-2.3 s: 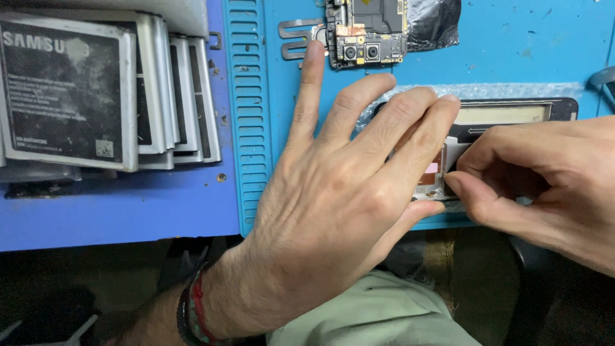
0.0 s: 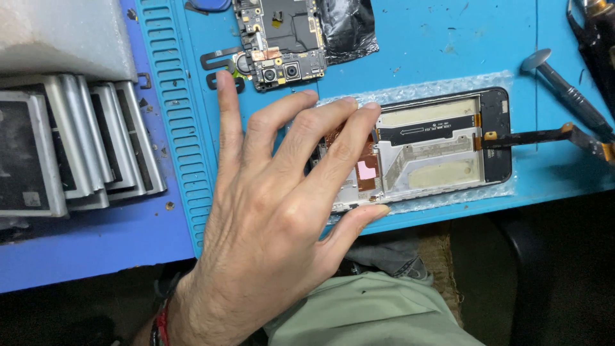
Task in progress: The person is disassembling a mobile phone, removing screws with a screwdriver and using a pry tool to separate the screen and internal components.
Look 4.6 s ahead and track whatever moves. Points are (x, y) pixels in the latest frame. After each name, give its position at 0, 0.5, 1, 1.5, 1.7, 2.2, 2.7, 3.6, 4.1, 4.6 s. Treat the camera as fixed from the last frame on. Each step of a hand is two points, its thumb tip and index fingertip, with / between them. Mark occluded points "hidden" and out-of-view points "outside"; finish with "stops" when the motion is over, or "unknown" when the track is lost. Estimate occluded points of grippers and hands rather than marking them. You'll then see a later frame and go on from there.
phone frame with cracked black screen: (408, 150) (411, 151) (412, 162) (420, 168) (417, 169) outside (559, 138) (521, 226) (461, 207) (439, 182)
left hand: (390, 215)/(370, 107) (387, 217)/(372, 115) (388, 224)/(373, 119) (362, 239)/(309, 100) (342, 240)/(283, 112) (344, 243)/(294, 119) unknown

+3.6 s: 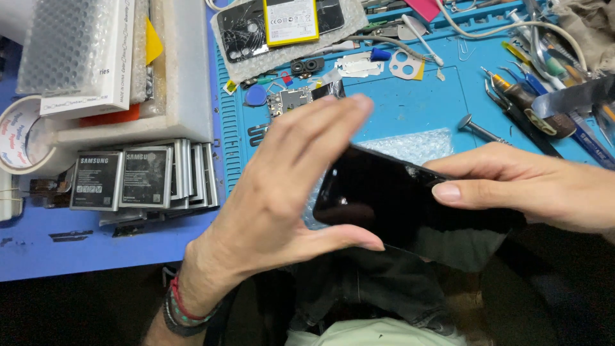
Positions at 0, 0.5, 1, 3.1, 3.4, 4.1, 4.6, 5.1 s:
phone frame with cracked black screen: (416, 207) (378, 195) (381, 190) (351, 186) stops
black curved-tip tweezers: (524, 123) (524, 123) (524, 123) (505, 180) (482, 174) (443, 183) (475, 180) (454, 178)
left hand: (382, 236)/(357, 108) (383, 229)/(354, 157) (381, 245)/(353, 149) (385, 240)/(327, 158) (386, 241)/(327, 158) (382, 249)/(324, 166) stops
right hand: (443, 192)/(405, 195) (454, 139)/(424, 134) unknown

